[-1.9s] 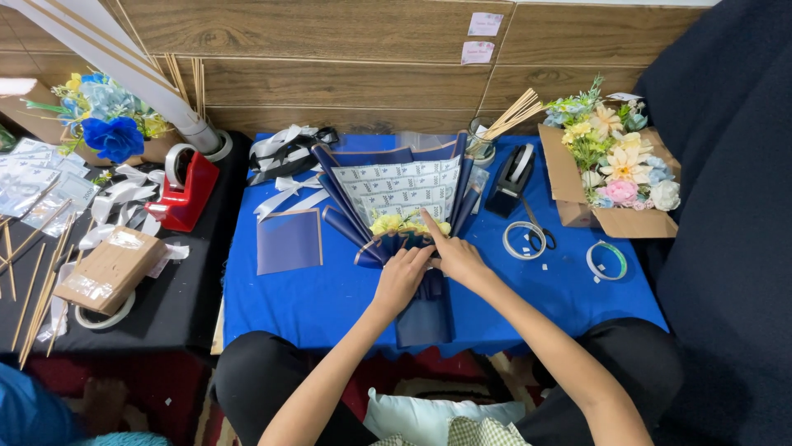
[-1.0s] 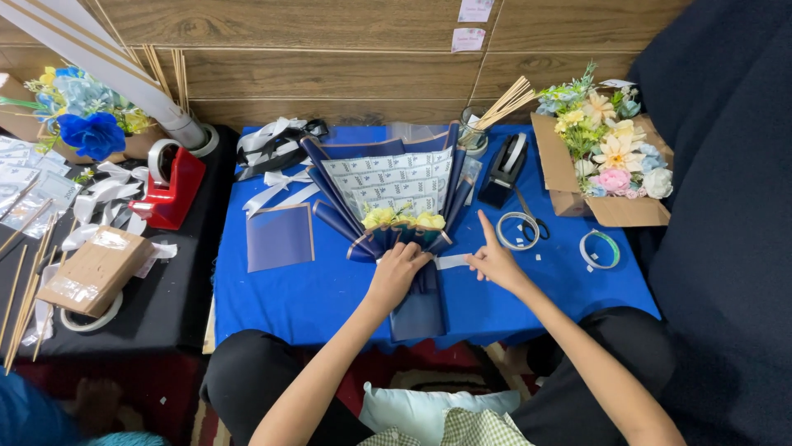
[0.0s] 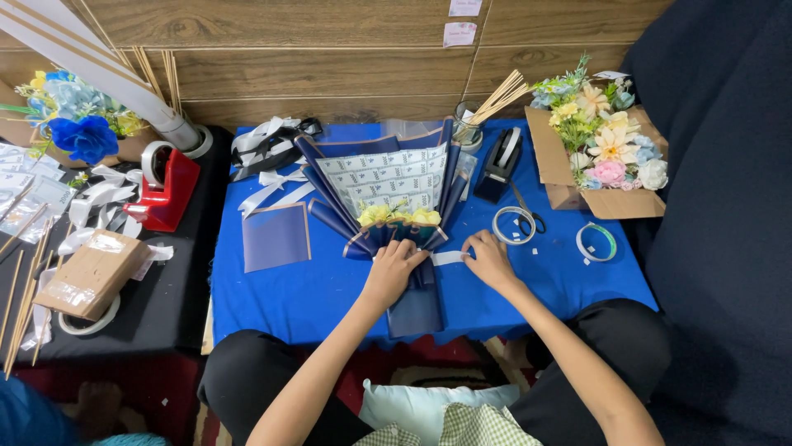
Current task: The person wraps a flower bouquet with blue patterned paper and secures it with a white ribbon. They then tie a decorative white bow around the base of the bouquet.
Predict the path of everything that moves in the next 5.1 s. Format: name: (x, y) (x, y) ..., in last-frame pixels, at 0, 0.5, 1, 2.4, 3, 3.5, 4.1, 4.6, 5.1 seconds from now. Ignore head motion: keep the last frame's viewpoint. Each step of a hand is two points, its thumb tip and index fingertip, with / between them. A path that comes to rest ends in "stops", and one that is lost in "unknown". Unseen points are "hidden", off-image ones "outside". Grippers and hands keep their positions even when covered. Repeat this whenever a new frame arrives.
white ribbon strip: (438, 258) (420, 255) (419, 257) (422, 253) (420, 248) stops
left hand: (410, 261)/(423, 256) (446, 320)/(440, 289) (438, 325)/(437, 295) (387, 260)/(378, 264) (390, 257)/(385, 260) (390, 248)/(377, 253) (396, 246)/(373, 246) stops
right hand: (464, 255)/(463, 251) (458, 246)/(457, 247) (461, 240)/(459, 240) (432, 262)/(438, 276) (436, 260)/(436, 267) (438, 254)/(439, 268) (445, 254)/(441, 269) (458, 235)/(466, 234) (468, 238)/(466, 236)

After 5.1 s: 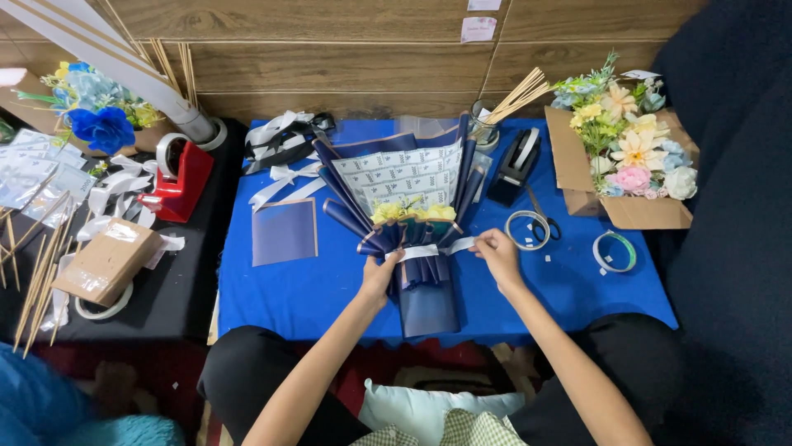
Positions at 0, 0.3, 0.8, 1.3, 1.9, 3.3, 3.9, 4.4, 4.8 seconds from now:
white ribbon strip: (431, 250) (430, 250) (426, 252) (423, 254) (422, 254) (417, 256) stops
left hand: (405, 250)/(385, 249) (404, 250)/(386, 249) (404, 252)/(388, 250) (406, 251)/(387, 247) (408, 249)/(389, 244) (411, 251)/(391, 245) (406, 254)/(381, 252) (401, 259)/(399, 240) (427, 274)/(427, 263)
right hand: (478, 243)/(476, 241) (468, 244)/(468, 243) (452, 248)/(454, 249) (442, 251)/(444, 252) (440, 251)/(443, 251) (435, 256)/(428, 257) (431, 261)/(427, 260) stops

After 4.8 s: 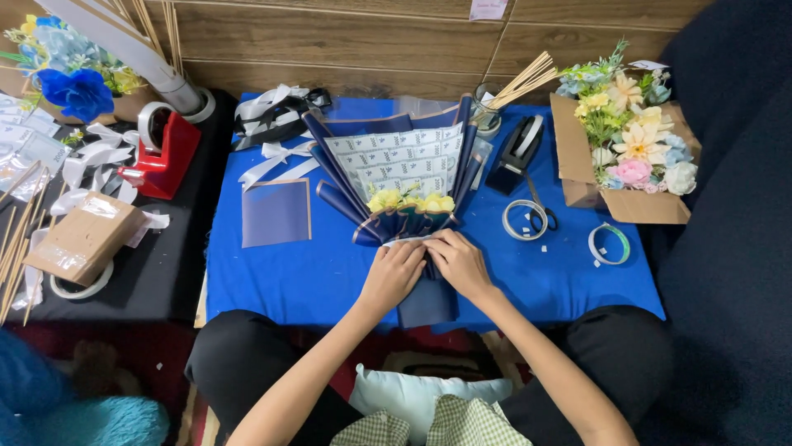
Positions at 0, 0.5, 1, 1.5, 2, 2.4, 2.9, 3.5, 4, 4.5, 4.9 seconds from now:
left hand: (425, 260)/(425, 249) (427, 264)/(424, 247) (431, 265)/(425, 249) (426, 253)/(424, 249) (418, 248)/(419, 231) (413, 250)/(418, 231) (413, 251)/(417, 230) (413, 249)/(416, 234) (415, 251)/(416, 235) (416, 247)/(417, 235) (421, 247)/(421, 242)

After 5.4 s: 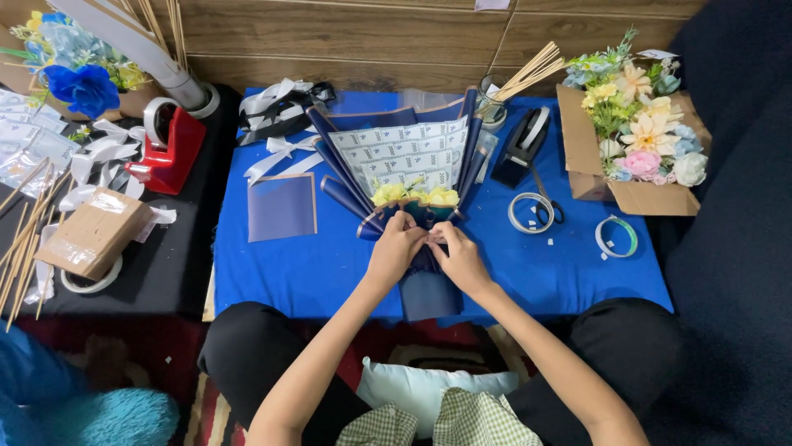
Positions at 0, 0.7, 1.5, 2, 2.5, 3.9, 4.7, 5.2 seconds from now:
right hand: (430, 245)/(434, 237) (463, 219)/(467, 209) (457, 229)/(449, 226) (439, 240)/(435, 236) (436, 241)/(433, 235) (517, 148)/(518, 151) (502, 188)/(502, 188) (440, 230)/(434, 187)

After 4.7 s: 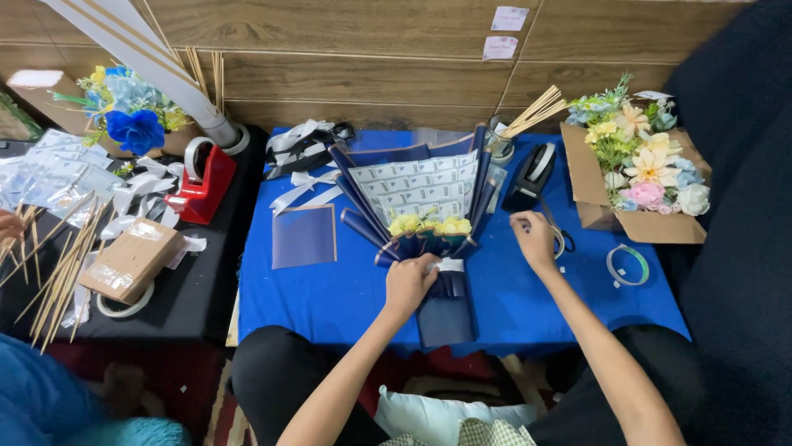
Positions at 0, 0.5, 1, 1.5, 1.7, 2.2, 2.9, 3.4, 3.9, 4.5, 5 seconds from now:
white ribbon strip: (448, 265) (445, 265) (434, 266) stops
left hand: (437, 273)/(435, 266) (434, 272)/(433, 266) (433, 273)/(433, 264) (433, 273)/(435, 264) (433, 273)/(434, 265) (433, 274)/(431, 268) (431, 273)/(431, 266) (432, 274)/(432, 266) (432, 272)/(427, 268) (422, 278)/(427, 274) (420, 278)/(432, 270)
right hand: (512, 218)/(512, 218) (456, 258)/(449, 217) (443, 268)/(423, 220) (439, 266)/(421, 217) (440, 266)/(425, 215) (440, 266)/(427, 214) (439, 266)/(424, 214) (441, 264)/(420, 215) (439, 265)/(420, 216) (439, 270)/(427, 213) (461, 270)/(445, 269)

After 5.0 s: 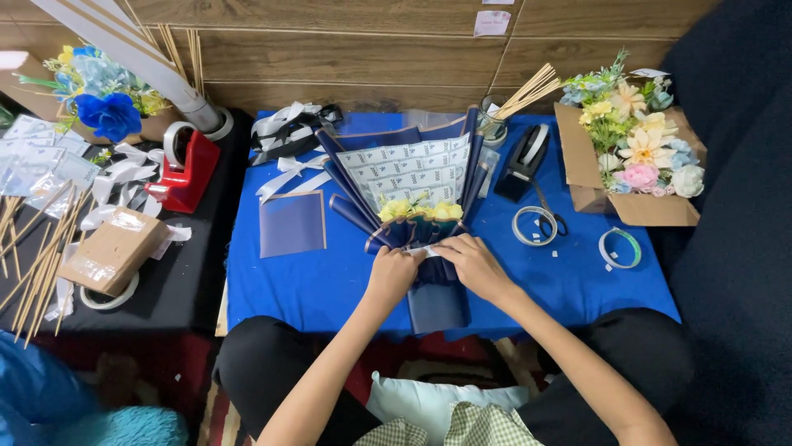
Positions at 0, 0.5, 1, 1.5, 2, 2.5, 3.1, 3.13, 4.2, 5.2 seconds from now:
left hand: (413, 262)/(425, 254) (412, 260)/(424, 252) (406, 258)/(423, 250) (381, 247)/(388, 244) (383, 260)/(385, 266) (405, 246)/(393, 253) (413, 229)/(394, 229) (412, 230)/(394, 230) (405, 241)/(396, 248) (409, 235)/(398, 237)
right hand: (454, 253)/(437, 252) (452, 253)/(433, 253) (459, 253)/(435, 250) (448, 257)/(427, 255) (468, 244)/(443, 245) (450, 245)/(448, 250) (442, 243)/(446, 246) stops

